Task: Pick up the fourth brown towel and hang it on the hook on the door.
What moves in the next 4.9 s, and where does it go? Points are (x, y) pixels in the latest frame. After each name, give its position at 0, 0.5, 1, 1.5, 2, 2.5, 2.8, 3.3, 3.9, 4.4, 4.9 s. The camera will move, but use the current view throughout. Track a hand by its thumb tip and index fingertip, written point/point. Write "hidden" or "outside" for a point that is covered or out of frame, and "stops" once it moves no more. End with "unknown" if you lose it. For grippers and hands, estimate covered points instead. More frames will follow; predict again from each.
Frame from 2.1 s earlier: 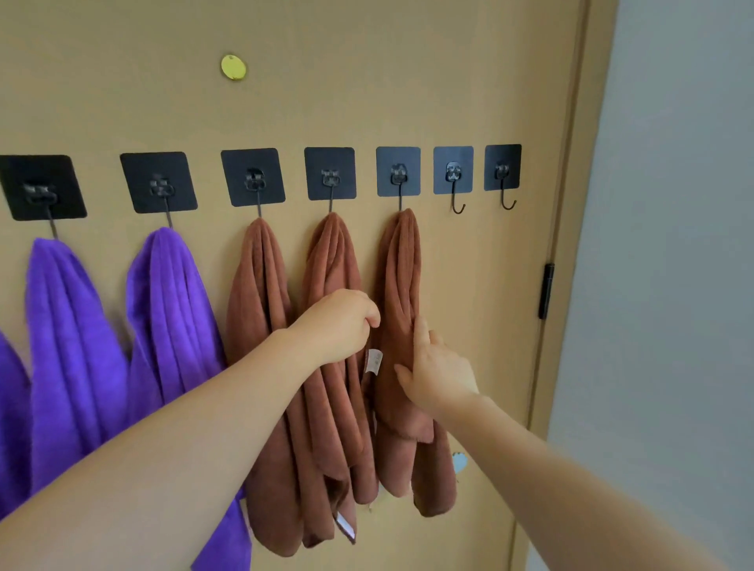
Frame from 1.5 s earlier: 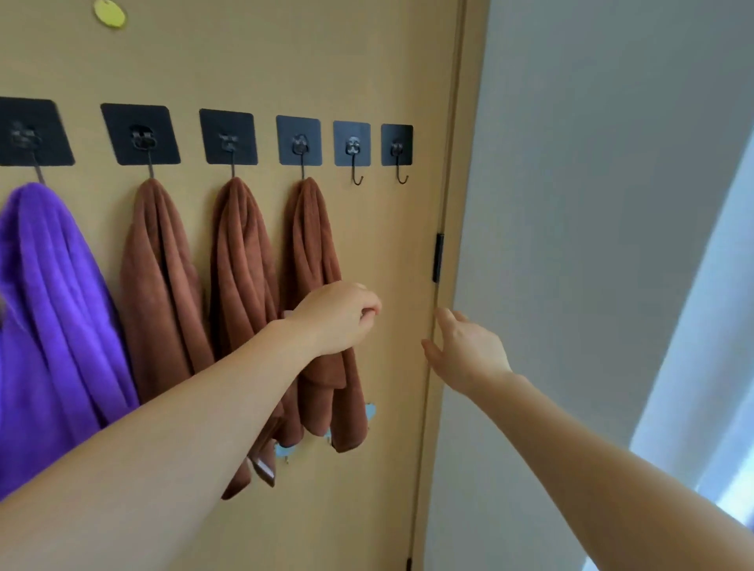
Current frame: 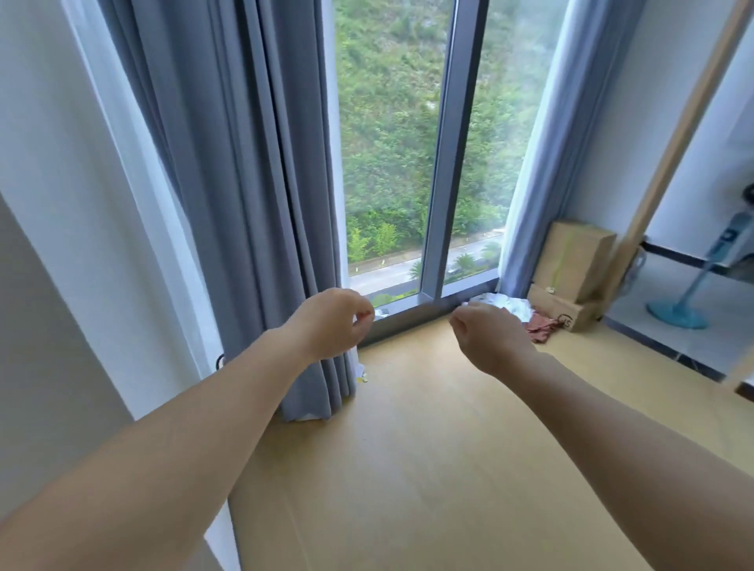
left hand: (368, 312)/(361, 328) (525, 317)/(517, 331) (631, 330)/(626, 341) (657, 326)/(653, 334) (586, 273)/(583, 281) (580, 262)/(578, 270) (607, 253)/(599, 262) (629, 251)/(630, 255) (590, 235)/(592, 242) (580, 233)/(581, 239) (591, 232)/(588, 237)
right hand: (458, 315)/(461, 332) (627, 336)/(636, 355) (738, 361)/(752, 383) outside (662, 292)/(666, 307) (640, 279)/(644, 292) (657, 266)/(659, 276) (670, 259)/(673, 266) (624, 243)/(626, 248) (613, 241)/(612, 247) (620, 237)/(619, 242)

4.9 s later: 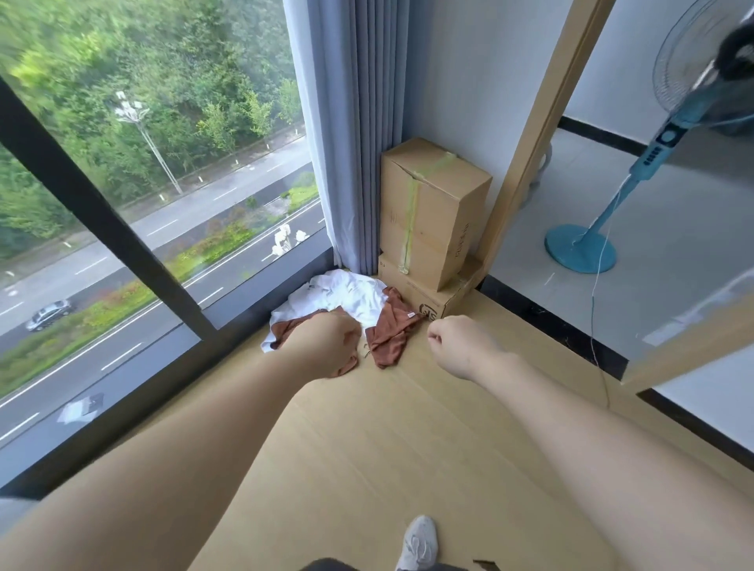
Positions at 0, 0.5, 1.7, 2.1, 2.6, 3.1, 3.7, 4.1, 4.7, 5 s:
brown towel: (391, 328) (391, 328) (391, 328) (391, 328) (391, 328) (395, 325) (379, 300) (344, 227) (302, 144) (308, 119)
left hand: (352, 334)/(351, 342) (354, 277)/(358, 287) (364, 253)/(368, 256) (360, 287)/(362, 288) (364, 328)/(365, 327) (364, 343)/(364, 340) (362, 300)/(359, 296) (348, 218)/(340, 209) (274, 64)/(281, 58) (251, 8)/(260, 5)
right hand: (434, 332)/(435, 345) (418, 280)/(418, 291) (409, 259)/(409, 265) (407, 285)/(407, 290) (399, 322)/(397, 322) (404, 329)/(399, 326) (381, 284)/(380, 286) (347, 213)/(340, 215) (302, 86)/(302, 81) (285, 69)/(278, 57)

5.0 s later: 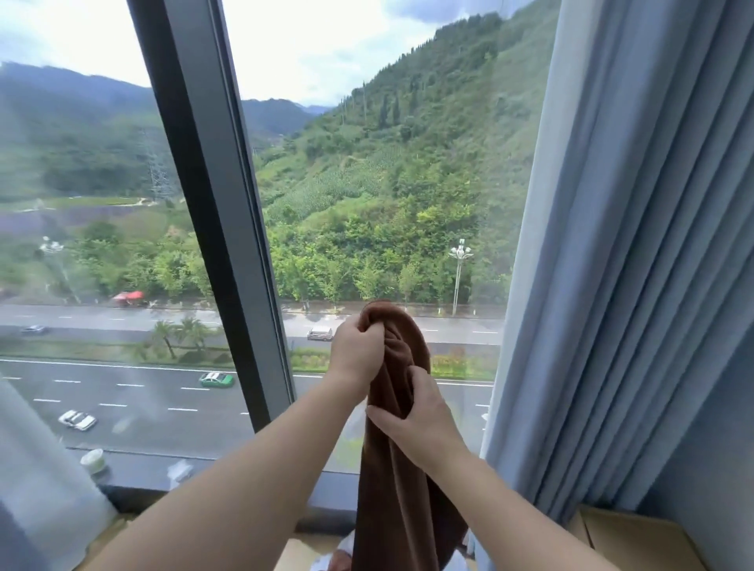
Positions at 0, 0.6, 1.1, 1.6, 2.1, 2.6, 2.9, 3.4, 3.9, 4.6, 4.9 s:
brown towel: (401, 453) (329, 408) (119, 455) outside outside outside hidden hidden hidden hidden hidden
left hand: (378, 325)/(393, 324) (301, 293)/(301, 284) outside outside outside unknown
right hand: (367, 407)/(391, 376) (351, 367)/(345, 350) (162, 367)/(134, 376) outside outside unknown

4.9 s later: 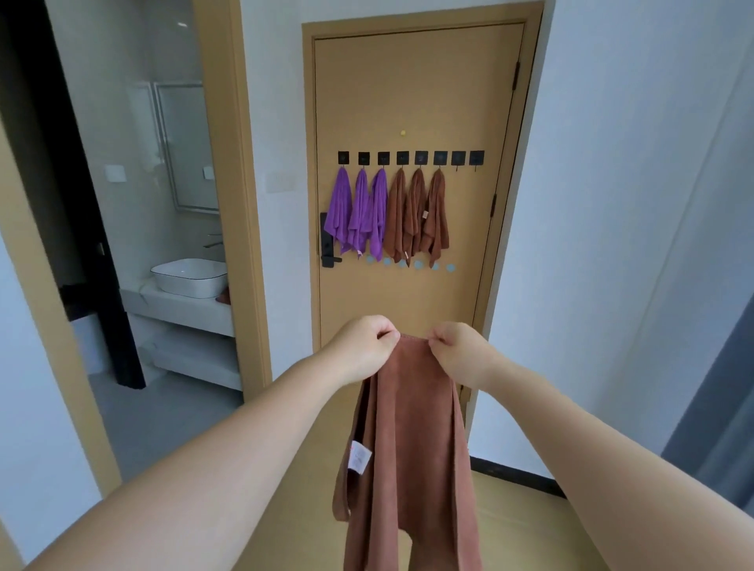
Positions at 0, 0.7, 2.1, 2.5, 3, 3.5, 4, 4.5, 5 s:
brown towel: (409, 453) (373, 323) (426, 237) (430, 222) (443, 206) (450, 197) (448, 202) (443, 207) (453, 212)
left hand: (394, 329)/(399, 343) (385, 268)/(389, 274) (425, 205)/(426, 206) (428, 191)/(430, 194) (439, 170)/(441, 172) (447, 159)/(446, 159) (448, 169)/(448, 173) (442, 190)/(442, 191) (442, 200)/(444, 202)
right hand: (439, 339)/(430, 358) (407, 288)/(404, 294) (452, 215)/(445, 214) (454, 200)/(450, 195) (462, 178)/(461, 177) (469, 168)/(466, 162) (466, 178)/(464, 171) (445, 193)/(452, 189) (461, 208)/(467, 192)

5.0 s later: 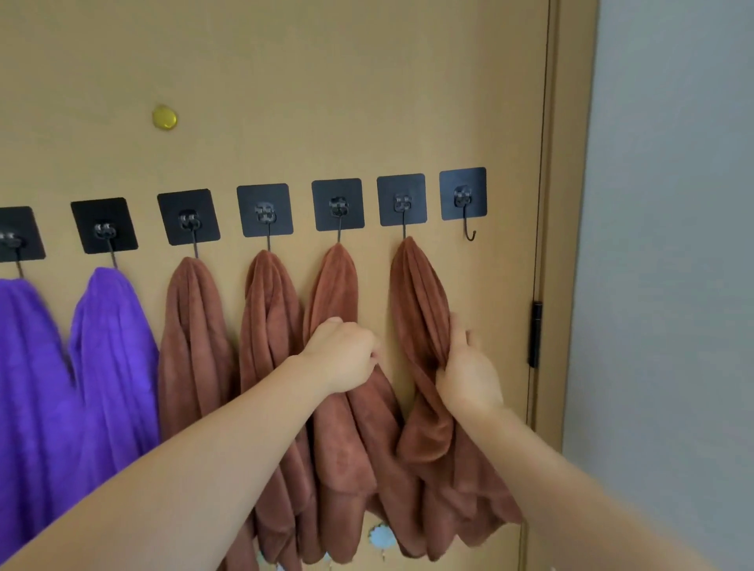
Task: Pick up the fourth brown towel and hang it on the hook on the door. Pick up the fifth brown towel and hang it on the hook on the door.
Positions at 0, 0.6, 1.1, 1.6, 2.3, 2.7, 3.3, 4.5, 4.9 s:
brown towel: (434, 394) (395, 392) (404, 370) (412, 382) (412, 382) hidden hidden hidden hidden
left hand: (378, 349)/(381, 351) (362, 357)/(374, 366) (364, 369)/(381, 376) (403, 427)/(424, 433) outside unknown
right hand: (448, 363)/(454, 307) (357, 394)/(419, 350) (406, 431)/(421, 376) (457, 484)/(473, 499) outside unknown

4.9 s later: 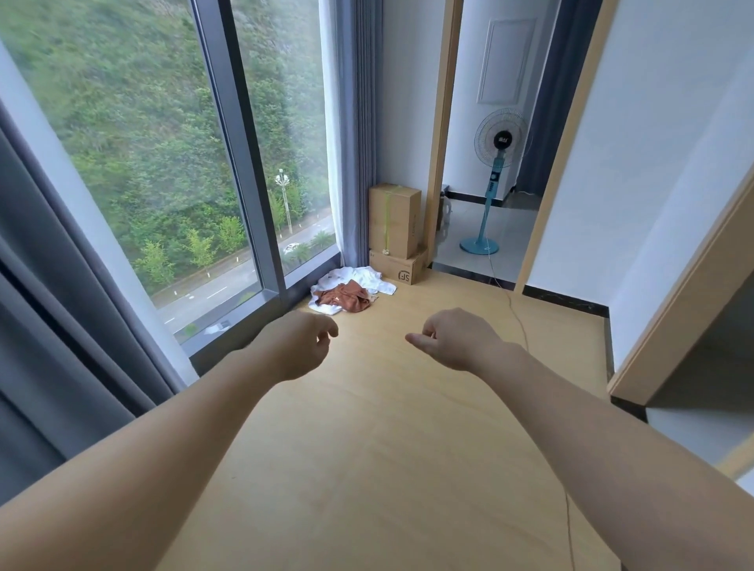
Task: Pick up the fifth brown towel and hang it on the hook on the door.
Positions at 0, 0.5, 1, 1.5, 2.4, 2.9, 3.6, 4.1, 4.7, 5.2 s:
left hand: (326, 332)/(337, 330) (291, 282)/(301, 282) (325, 265)/(333, 267) (365, 251)/(369, 253) (328, 223)/(332, 225) (333, 216)/(336, 217) (347, 208)/(351, 210) (334, 204)/(338, 207) (327, 210)/(330, 212) (334, 227)/(335, 229)
right hand: (405, 333)/(430, 347) (355, 289)/(376, 302) (375, 269)/(389, 279) (408, 245)/(415, 254) (367, 230)/(370, 236) (365, 222)/(369, 226) (376, 210)/(378, 215) (362, 205)/(364, 208) (354, 209)/(355, 211) (355, 222)/(356, 226)

